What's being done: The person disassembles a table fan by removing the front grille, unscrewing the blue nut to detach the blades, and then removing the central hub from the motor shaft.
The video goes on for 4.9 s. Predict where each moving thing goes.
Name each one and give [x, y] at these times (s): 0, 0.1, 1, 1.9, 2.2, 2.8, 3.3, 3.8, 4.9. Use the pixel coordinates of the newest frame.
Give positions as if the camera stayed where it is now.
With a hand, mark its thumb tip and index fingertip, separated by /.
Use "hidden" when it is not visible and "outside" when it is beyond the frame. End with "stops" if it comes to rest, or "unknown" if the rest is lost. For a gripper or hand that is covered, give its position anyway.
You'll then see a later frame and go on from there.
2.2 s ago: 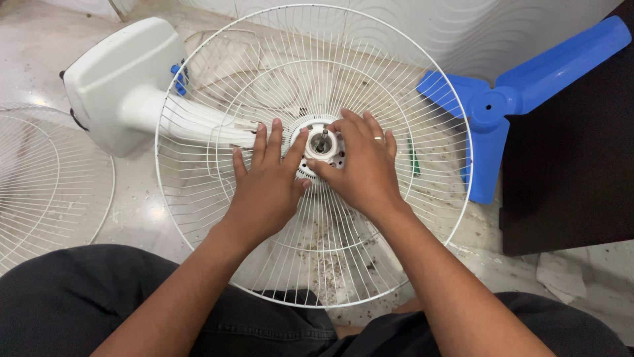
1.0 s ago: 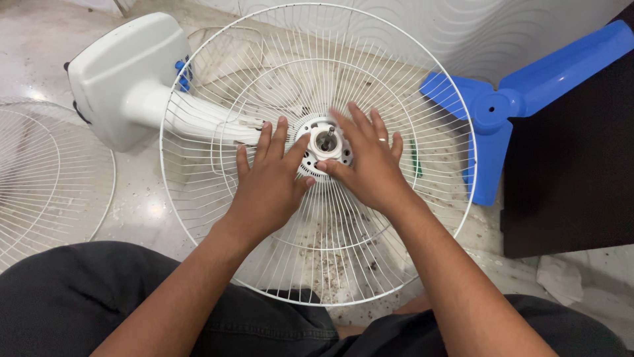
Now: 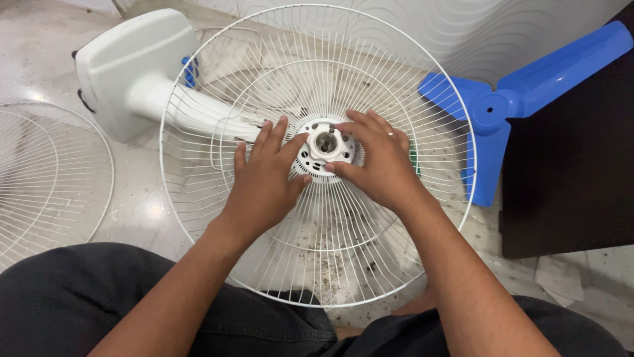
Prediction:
right hand: [327, 173]/[337, 131] [327, 173]/[336, 129] [323, 169]/[345, 142] [328, 166]/[339, 134] [319, 168]/[338, 133] [316, 175]/[339, 140] [322, 171]/[335, 135] [324, 169]/[333, 133] [327, 167]/[330, 130]

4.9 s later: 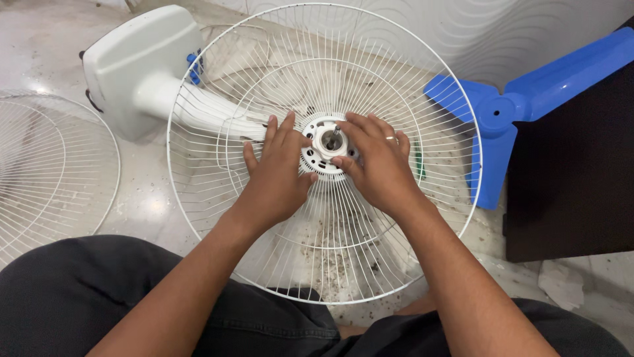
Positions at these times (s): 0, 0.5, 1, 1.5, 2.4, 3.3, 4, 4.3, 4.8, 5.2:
left hand: [315, 179]/[310, 147] [310, 183]/[316, 129] [313, 177]/[309, 142] [309, 180]/[315, 123] [310, 175]/[306, 140] [309, 174]/[305, 139] [307, 180]/[312, 126] [312, 173]/[308, 144] [310, 177]/[310, 126] [311, 172]/[307, 139]
right hand: [335, 165]/[340, 129] [308, 166]/[341, 128] [327, 166]/[328, 126] [309, 168]/[345, 132] [326, 161]/[341, 123] [330, 161]/[342, 120] [311, 163]/[333, 127] [335, 156]/[343, 123] [317, 162]/[337, 120] [334, 155]/[341, 118]

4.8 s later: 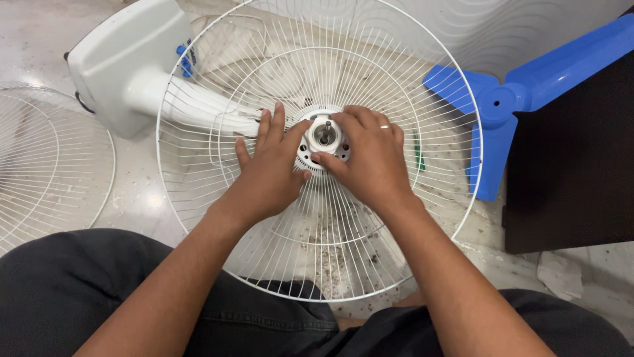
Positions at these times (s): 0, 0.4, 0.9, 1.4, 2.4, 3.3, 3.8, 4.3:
left hand: [308, 177]/[308, 124] [309, 171]/[305, 137] [309, 174]/[307, 130] [308, 171]/[301, 109] [308, 174]/[309, 126] [308, 171]/[304, 134] [312, 173]/[308, 123] [311, 171]/[305, 134]
right hand: [315, 161]/[336, 118] [333, 154]/[340, 116] [326, 159]/[340, 118] [314, 165]/[338, 119] [320, 162]/[337, 116] [326, 155]/[337, 116] [340, 142]/[341, 117] [333, 158]/[345, 116]

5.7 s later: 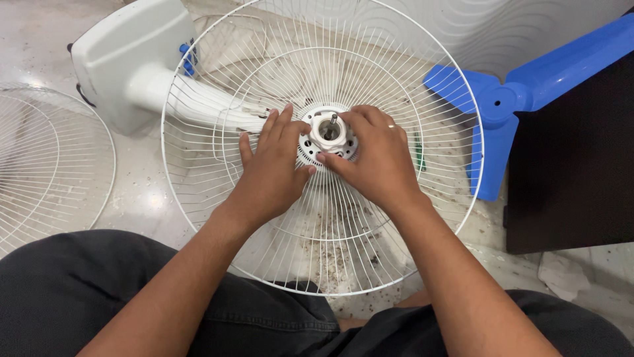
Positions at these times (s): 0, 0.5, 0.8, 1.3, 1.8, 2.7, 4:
left hand: [312, 170]/[307, 133] [312, 169]/[305, 116] [315, 170]/[310, 119] [313, 169]/[303, 117] [314, 169]/[307, 129] [312, 169]/[298, 113] [312, 167]/[305, 120]
right hand: [320, 160]/[343, 120] [346, 141]/[348, 110] [338, 151]/[348, 115] [335, 152]/[343, 116] [328, 154]/[351, 123] [322, 152]/[345, 119] [342, 148]/[339, 111]

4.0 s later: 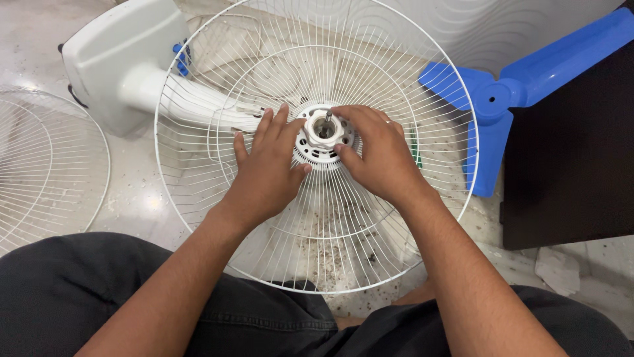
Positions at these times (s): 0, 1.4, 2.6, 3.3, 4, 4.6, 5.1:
right hand: [338, 150]/[335, 113] [331, 156]/[338, 115] [331, 156]/[341, 112] [320, 164]/[342, 108] [347, 146]/[351, 118] [323, 159]/[342, 109] [325, 163]/[333, 111]

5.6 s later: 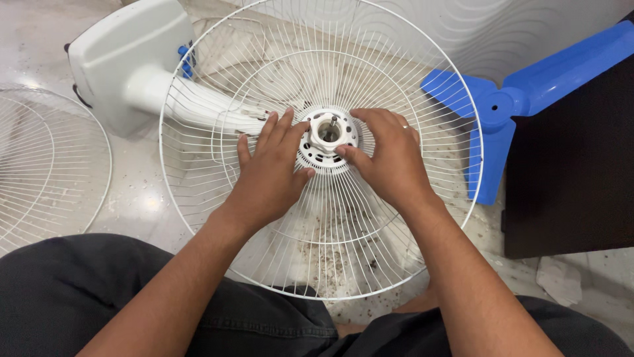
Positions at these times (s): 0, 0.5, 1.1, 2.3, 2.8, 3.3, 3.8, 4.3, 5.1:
right hand: [338, 154]/[355, 114] [330, 156]/[356, 101] [320, 158]/[343, 106] [348, 144]/[356, 101] [345, 146]/[369, 100] [335, 154]/[355, 104] [325, 156]/[343, 109] [327, 159]/[340, 108] [324, 157]/[334, 110]

